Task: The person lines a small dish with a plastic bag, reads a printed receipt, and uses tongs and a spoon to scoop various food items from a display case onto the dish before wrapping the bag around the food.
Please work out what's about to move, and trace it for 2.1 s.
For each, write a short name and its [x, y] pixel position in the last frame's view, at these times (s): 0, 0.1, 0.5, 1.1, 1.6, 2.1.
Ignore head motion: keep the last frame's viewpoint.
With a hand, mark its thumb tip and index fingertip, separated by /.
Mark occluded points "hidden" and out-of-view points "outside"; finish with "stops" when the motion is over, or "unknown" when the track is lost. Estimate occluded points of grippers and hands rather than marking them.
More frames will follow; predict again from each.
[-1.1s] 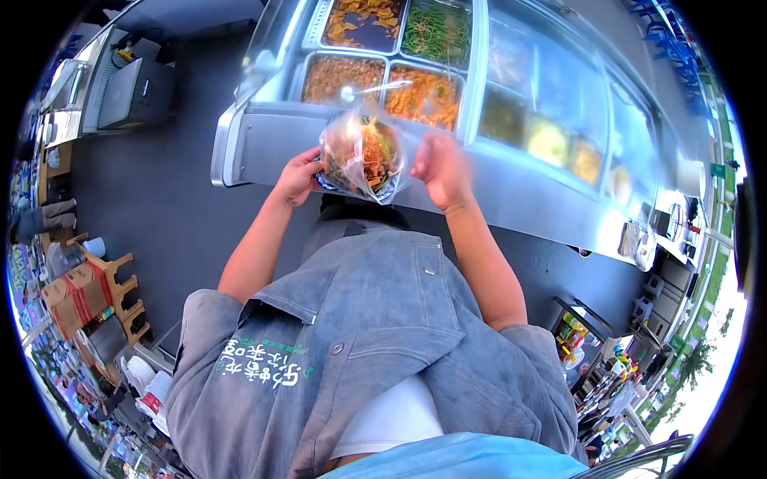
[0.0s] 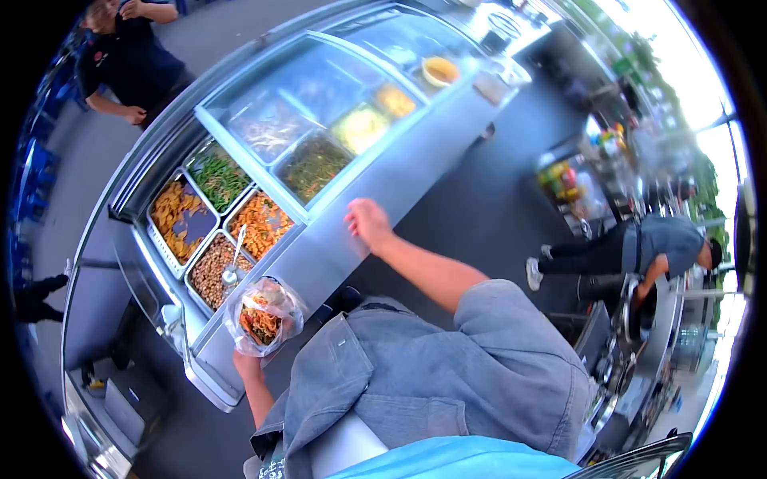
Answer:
left hand: [245, 341]/[245, 338] [245, 343]/[248, 341] [255, 359]/[256, 360] [311, 308]/[308, 312] [266, 381]/[264, 386] [221, 335]/[222, 338]
right hand: [363, 194]/[360, 198] [411, 166]/[406, 172] [497, 100]/[494, 109] [489, 91]/[493, 92] [378, 131]/[373, 133] [257, 325]/[249, 309]

